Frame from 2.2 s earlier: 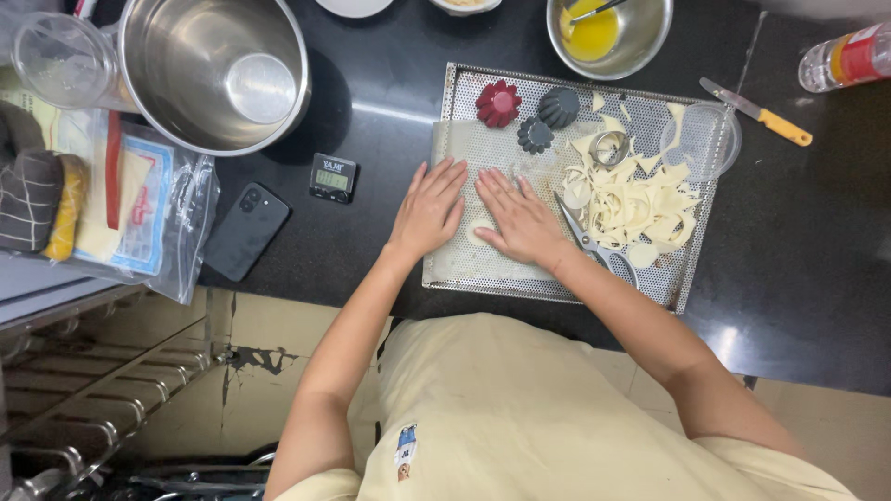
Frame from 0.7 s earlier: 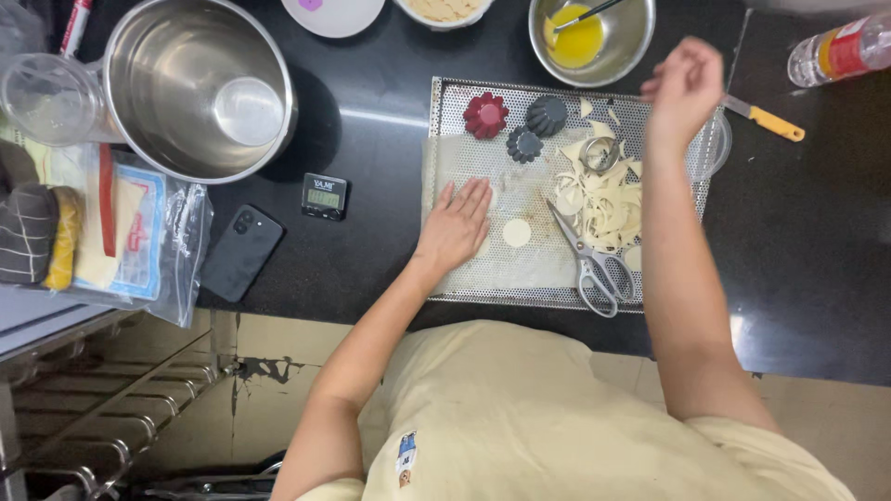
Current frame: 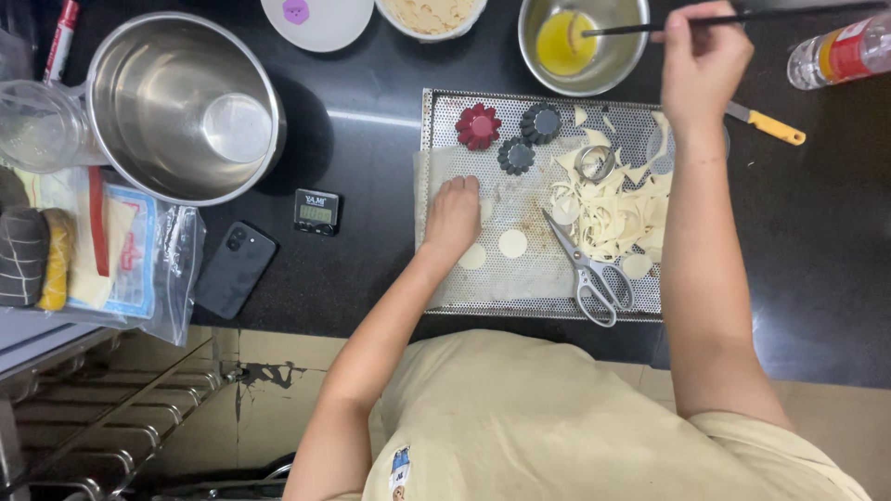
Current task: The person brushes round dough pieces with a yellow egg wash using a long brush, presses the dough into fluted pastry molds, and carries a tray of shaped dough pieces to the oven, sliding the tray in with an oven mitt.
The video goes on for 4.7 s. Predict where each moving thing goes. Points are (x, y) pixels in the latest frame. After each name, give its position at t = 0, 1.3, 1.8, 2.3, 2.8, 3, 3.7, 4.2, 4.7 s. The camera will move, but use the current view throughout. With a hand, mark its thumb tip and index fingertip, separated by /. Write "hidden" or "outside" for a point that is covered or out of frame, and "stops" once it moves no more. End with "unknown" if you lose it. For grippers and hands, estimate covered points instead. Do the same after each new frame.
long black-handled brush: hidden (557, 248) (563, 254) (556, 254) (567, 259) (556, 268) (602, 264) (630, 264) (627, 264)
round dough piece: (487, 207) (487, 207) (487, 207) (487, 207) (487, 207) (487, 207) (477, 209) (485, 210) (477, 180)
left hand: (471, 203)/(476, 187) (459, 207)/(440, 184) (458, 207)/(441, 182) (449, 203)/(438, 179) (443, 201)/(436, 180) (440, 203)/(433, 182) (462, 201)/(470, 187) (472, 196)/(481, 186) (470, 200)/(470, 193)

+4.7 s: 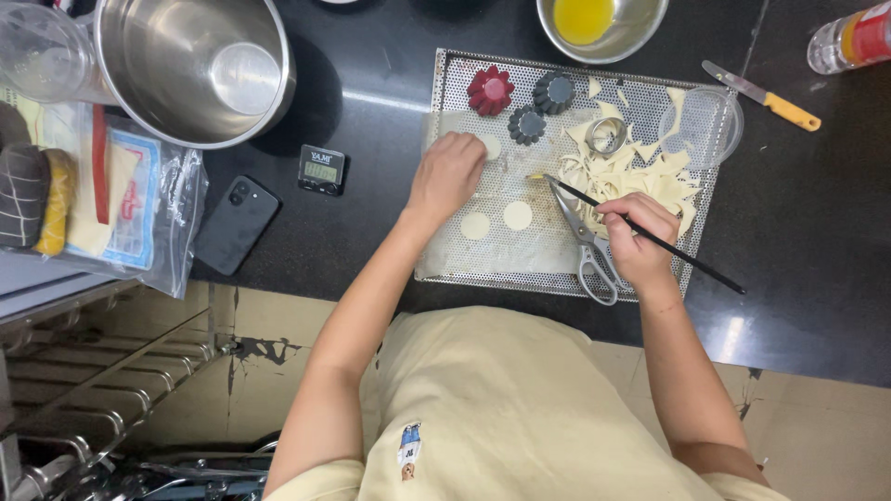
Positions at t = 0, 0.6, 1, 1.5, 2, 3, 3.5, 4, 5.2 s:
long black-handled brush: (636, 230) (578, 221) (582, 213) (720, 150) outside stops
round dough piece: (487, 147) (485, 168) (485, 168) (485, 168) (488, 168) (463, 175) (488, 158) (487, 159) (492, 154)
gray fluted pastry mold: (526, 125) (526, 125) (526, 125) (526, 125) (526, 125) (486, 157) stops
left hand: (479, 169)/(479, 162) (459, 166)/(456, 156) (455, 165)/(456, 156) (475, 168)/(473, 152) (487, 167)/(483, 151) (467, 164)/(465, 154) (496, 149)/(494, 137) (486, 148)/(483, 142) (480, 150)/(481, 141)
right hand: (612, 214)/(603, 209) (554, 211)/(551, 205) (549, 207)/(546, 201) (683, 96)/(676, 94) (626, 51)/(618, 49) (482, 170)/(490, 124) (481, 137)/(478, 125) (475, 136)/(485, 134) (466, 147)/(484, 130)

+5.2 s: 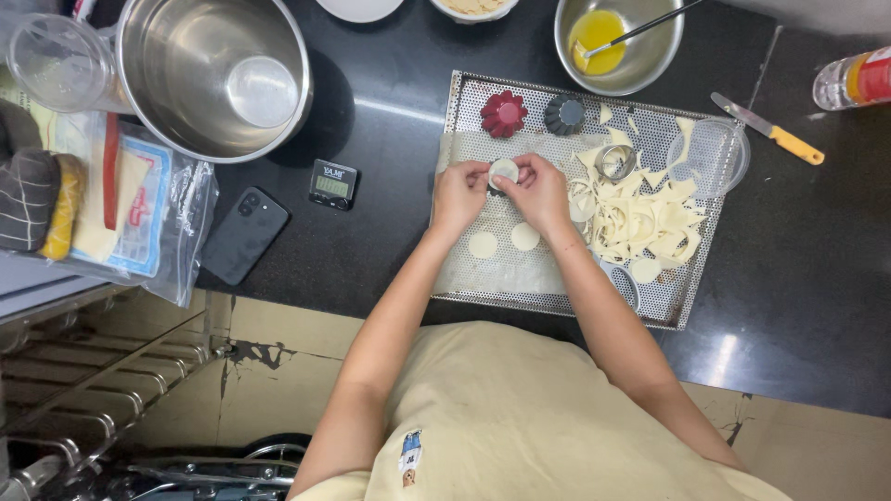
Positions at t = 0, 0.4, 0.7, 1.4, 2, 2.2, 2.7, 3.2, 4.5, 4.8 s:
round dough piece: (504, 173) (505, 176) (502, 185) (504, 180) (507, 179) (507, 182) (508, 189) (499, 192) (514, 195) (513, 202)
gray fluted pastry mold: (500, 181) (500, 173) (496, 178) (504, 168) (507, 162) (505, 163) (506, 172) (500, 173) (508, 178) (509, 181)
left hand: (491, 167)/(492, 158) (503, 169)/(488, 148) (512, 179)/(504, 169) (501, 178)/(500, 169) (493, 177)/(490, 173) (493, 177)/(488, 171) (488, 182)/(492, 175) (469, 176)/(483, 178) (481, 187)/(493, 188) (483, 188)/(497, 192)
right hand: (479, 166)/(497, 150) (481, 184)/(510, 131) (479, 197)/(502, 132) (511, 187)/(515, 149) (529, 173)/(530, 171) (528, 173)/(528, 170) (515, 185)/(519, 149) (513, 193)/(515, 153) (508, 207)/(525, 167) (520, 193)/(531, 165)

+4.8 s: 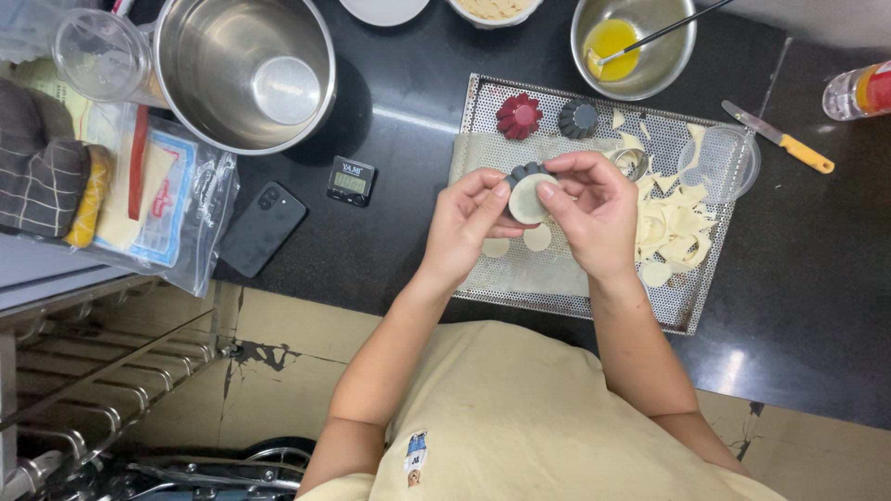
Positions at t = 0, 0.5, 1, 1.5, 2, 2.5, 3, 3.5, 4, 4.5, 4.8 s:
round dough piece: (532, 199) (528, 202) (527, 200) (524, 193) (486, 187) (496, 187) (536, 192) hidden hidden hidden hidden
gray fluted pastry mold: (528, 178) (527, 183) (525, 183) (522, 182) (478, 188) (488, 182) (528, 188) (542, 201) (547, 201) (545, 240) (546, 219)
gray fluted pastry mold: (578, 118) (578, 118) (578, 118) (578, 118) (579, 120) (581, 123) (550, 191) (554, 203) (547, 205) (545, 245) (546, 225)
left hand: (502, 184)/(515, 189) (500, 186)/(515, 192) (496, 186)/(511, 191) (495, 186)/(510, 190) (457, 192)/(470, 194) (471, 193)/(478, 189) (511, 201)/(520, 166) (536, 232)/(536, 174) (551, 230)/(547, 205) (531, 267)/(531, 241) (544, 254)/(541, 228)
right hand: (539, 190)/(550, 163) (538, 190)/(549, 167) (533, 195)/(546, 172) (528, 200)/(543, 170) (578, 126)/(609, 100) (558, 135)/(599, 95) (531, 228)/(552, 164) (535, 241)/(554, 180) (539, 224)/(567, 177) (552, 265)/(556, 243) (551, 252)/(558, 223)

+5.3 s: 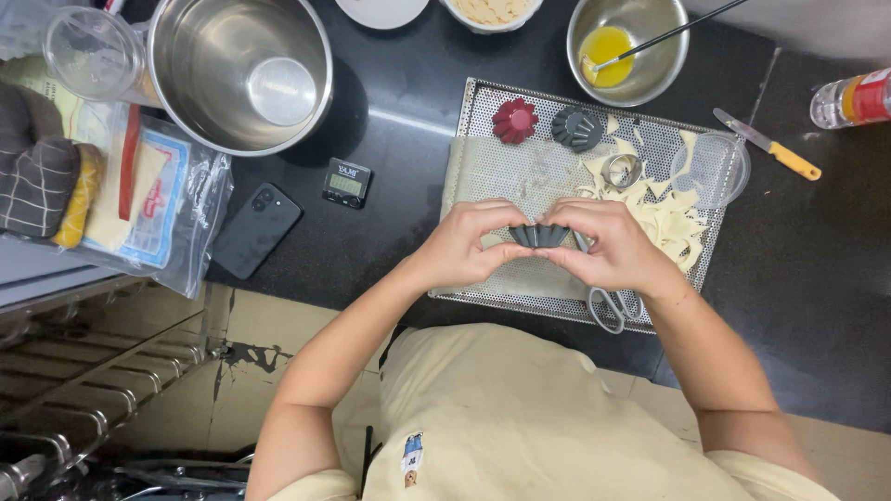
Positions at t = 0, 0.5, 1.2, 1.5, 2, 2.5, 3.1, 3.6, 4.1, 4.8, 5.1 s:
gray fluted pastry mold: (537, 232) (497, 185) (473, 195) hidden hidden hidden hidden hidden hidden hidden hidden
gray fluted pastry mold: (537, 237) (498, 185) (472, 194) hidden hidden hidden hidden hidden hidden hidden hidden
left hand: (527, 257)/(526, 235) (384, 212)/(367, 186) (350, 275)/(337, 255) (241, 443)/(239, 425) outside outside outside outside outside outside outside
right hand: (542, 259)/(542, 236) (492, 177)/(497, 158) (391, 256)/(380, 254) (259, 425)/(224, 424) outside outside outside outside unknown

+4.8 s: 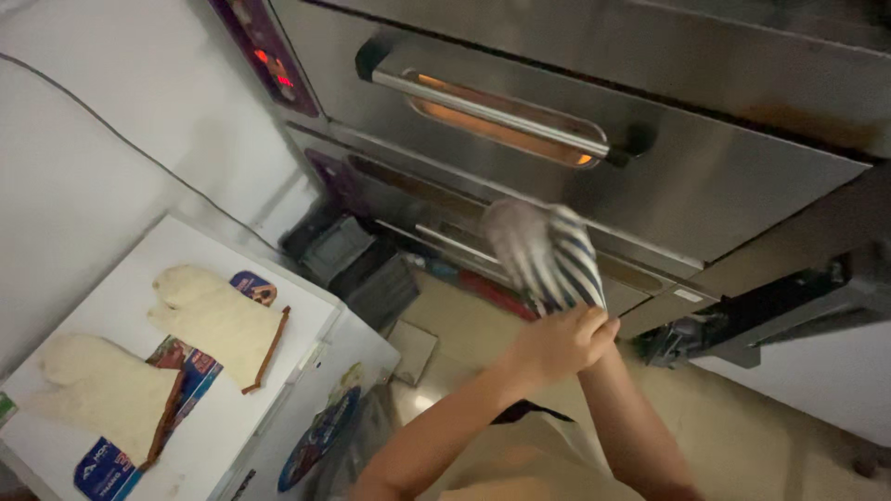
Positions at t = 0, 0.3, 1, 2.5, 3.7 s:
steel oven door with window: (522, 139) (522, 139) (479, 196) (460, 281) (464, 237)
perforated baking tray with pastry shells: hidden hidden (504, 67) (495, 143) (483, 59)
left hand: (598, 334)/(613, 314) (544, 255)/(540, 243) (428, 217)/(444, 221) (441, 275)/(452, 272) (424, 246)/(434, 239)
right hand: (535, 268)/(538, 267) (565, 207)/(568, 203) (620, 184)/(625, 178) (554, 286)/(554, 284) (551, 127)/(549, 127)

